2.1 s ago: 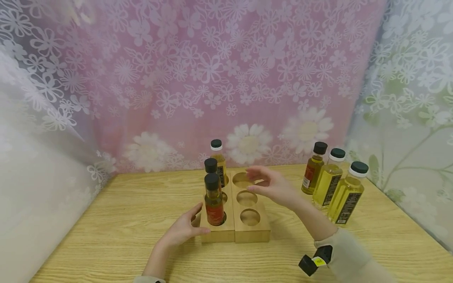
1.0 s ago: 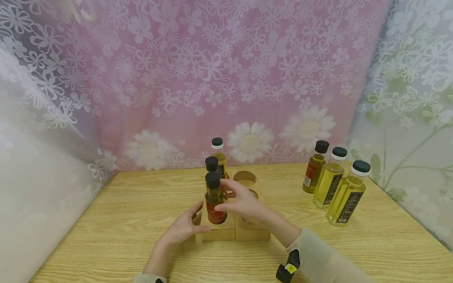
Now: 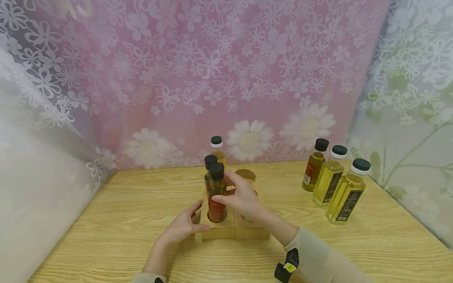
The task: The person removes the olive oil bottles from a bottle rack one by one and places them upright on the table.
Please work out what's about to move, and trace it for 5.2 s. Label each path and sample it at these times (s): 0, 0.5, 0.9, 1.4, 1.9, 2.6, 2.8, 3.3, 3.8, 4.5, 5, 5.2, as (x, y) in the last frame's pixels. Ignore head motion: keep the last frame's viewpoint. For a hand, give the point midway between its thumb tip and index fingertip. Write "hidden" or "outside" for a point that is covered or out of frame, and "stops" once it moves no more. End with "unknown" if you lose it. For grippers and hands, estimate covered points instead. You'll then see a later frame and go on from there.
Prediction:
small olive oil bottle with red label and black cap: (217, 194) (224, 182) (236, 175) (262, 164) (278, 160) (281, 163) stops
right hand: (218, 185) (228, 170) (240, 161) (267, 151) (283, 147) (285, 152) (284, 152) (283, 153) (285, 154) (291, 159) (284, 160) (276, 159)

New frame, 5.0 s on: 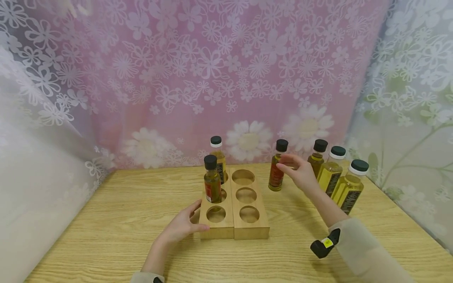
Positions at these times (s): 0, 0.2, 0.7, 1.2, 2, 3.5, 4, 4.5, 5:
small olive oil bottle with red label and black cap: (212, 180) (212, 180) (212, 180) (212, 180) (212, 180) (216, 177) (221, 171) (236, 168) (251, 165)
right hand: (283, 160) (275, 159) (254, 160) (236, 164) (222, 170) (219, 166) (224, 159) (240, 155) (255, 154)

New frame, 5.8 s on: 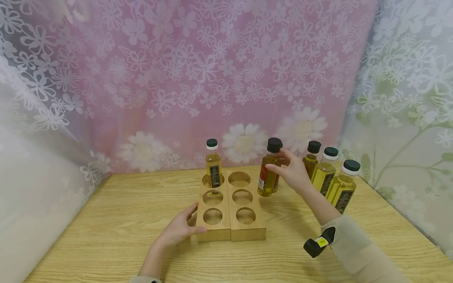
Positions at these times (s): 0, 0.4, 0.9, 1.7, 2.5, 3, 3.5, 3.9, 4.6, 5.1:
small olive oil bottle with red label and black cap: (270, 168) (275, 173) (279, 178) stops
right hand: (276, 155) (279, 160) (283, 164) (284, 167) (288, 170) (294, 174) (276, 172) (257, 163) (235, 152) (224, 151)

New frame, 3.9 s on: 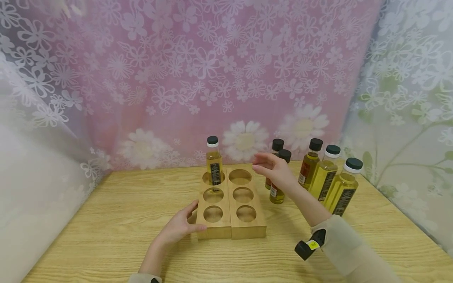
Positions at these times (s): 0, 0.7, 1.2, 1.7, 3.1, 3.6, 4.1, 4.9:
yellow olive oil bottle with black label and white-rimmed cap: (214, 162) (214, 162) (214, 162) (214, 162) (217, 159) (223, 153) (236, 150) (264, 155)
right hand: (257, 161) (236, 150) (225, 149) (216, 153) (219, 149) (227, 140) (240, 137) (270, 141)

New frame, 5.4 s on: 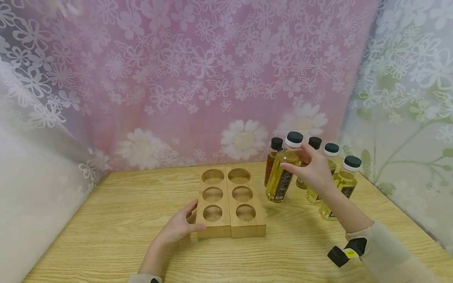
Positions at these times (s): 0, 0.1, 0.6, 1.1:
yellow olive oil bottle with black label and white-rimmed cap: (284, 168) (286, 172) (291, 190) (292, 195)
right hand: (290, 152) (293, 157) (298, 175) (299, 180)

